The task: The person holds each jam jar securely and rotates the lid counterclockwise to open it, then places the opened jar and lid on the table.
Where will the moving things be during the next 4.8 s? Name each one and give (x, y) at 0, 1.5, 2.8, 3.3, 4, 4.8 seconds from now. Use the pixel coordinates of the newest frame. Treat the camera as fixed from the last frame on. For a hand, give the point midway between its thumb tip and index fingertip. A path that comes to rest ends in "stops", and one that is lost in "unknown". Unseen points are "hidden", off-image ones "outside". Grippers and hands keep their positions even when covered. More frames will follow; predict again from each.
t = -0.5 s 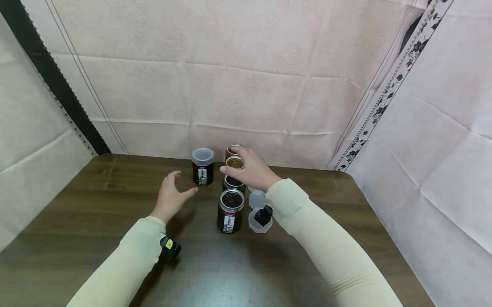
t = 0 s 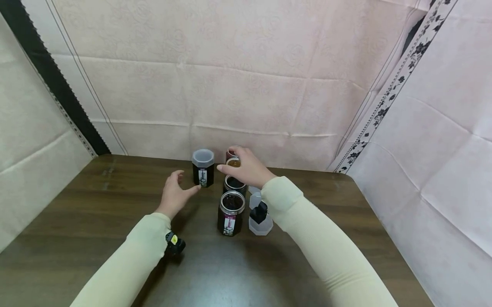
left hand: (189, 178) (194, 171) (201, 169) (200, 168) (201, 168) (196, 167)
right hand: (223, 158) (218, 151) (215, 149) (213, 150) (213, 151) (214, 154)

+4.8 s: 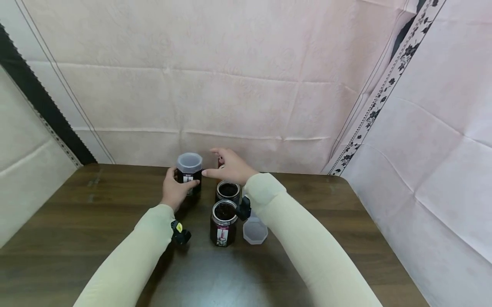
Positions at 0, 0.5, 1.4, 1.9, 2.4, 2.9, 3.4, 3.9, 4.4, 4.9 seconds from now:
dark jam jar with white label: (189, 178) (189, 179) (191, 185) (192, 195) (192, 205) (193, 217) (198, 227) (204, 232) (211, 236) (217, 237)
translucent octagonal plastic lid: (189, 161) (190, 162) (192, 168) (193, 177) (194, 187) (195, 201) (202, 210) (211, 218) (219, 226) (223, 228)
left hand: (187, 174) (186, 174) (188, 179) (190, 188) (190, 196) (191, 209) (198, 219) (205, 225) (213, 232) (220, 233)
right hand: (205, 160) (205, 163) (207, 169) (207, 177) (210, 183) (208, 194) (207, 201) (207, 207) (209, 215) (212, 219)

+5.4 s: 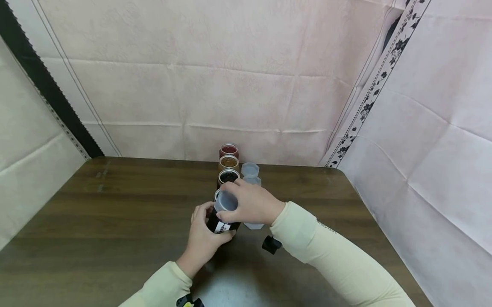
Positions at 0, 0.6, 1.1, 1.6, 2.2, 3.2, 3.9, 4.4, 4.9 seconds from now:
dark jam jar with white label: (223, 221) (224, 223) (226, 230) (228, 234) (230, 236) (234, 239) (237, 241) (238, 238) (240, 233)
translucent octagonal plastic lid: (228, 203) (229, 205) (231, 212) (235, 217) (237, 220) (244, 225) (247, 227) (247, 222) (247, 217)
left hand: (224, 216) (228, 217) (229, 224) (231, 228) (232, 230) (236, 232) (240, 235) (241, 232) (243, 228)
right hand: (218, 204) (218, 206) (222, 215) (225, 220) (227, 224) (235, 230) (237, 231) (239, 222) (238, 210)

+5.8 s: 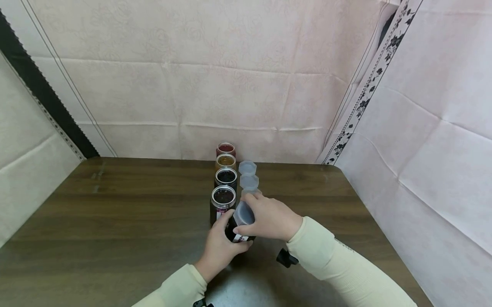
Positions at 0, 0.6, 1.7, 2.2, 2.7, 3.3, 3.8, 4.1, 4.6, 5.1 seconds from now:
dark jam jar with white label: (241, 231) (240, 233) (239, 234) (237, 232) (233, 232) (227, 231) (223, 231) stops
translucent octagonal plastic lid: (247, 214) (247, 215) (252, 209) (256, 209) (258, 211) (263, 215) (263, 217) (263, 218) (264, 221) (265, 224)
left hand: (245, 227) (244, 229) (242, 232) (238, 230) (234, 232) (227, 231) (223, 232) stops
right hand: (237, 217) (237, 217) (241, 209) (244, 205) (248, 206) (253, 209) (255, 214) (255, 215) (258, 220) (258, 221)

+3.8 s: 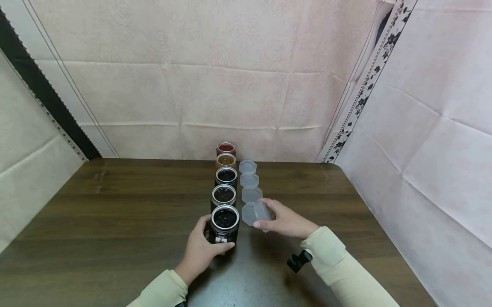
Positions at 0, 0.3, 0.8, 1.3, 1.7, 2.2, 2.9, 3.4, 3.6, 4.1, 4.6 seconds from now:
translucent octagonal plastic lid: (263, 215) (263, 216) (264, 219) (265, 222) (264, 222) (263, 224) (261, 227) (259, 230) (257, 232) (255, 234) (253, 236)
right hand: (255, 211) (255, 213) (258, 218) (258, 219) (258, 219) (257, 220) (256, 224) (256, 227) (255, 228) (253, 230) (252, 233)

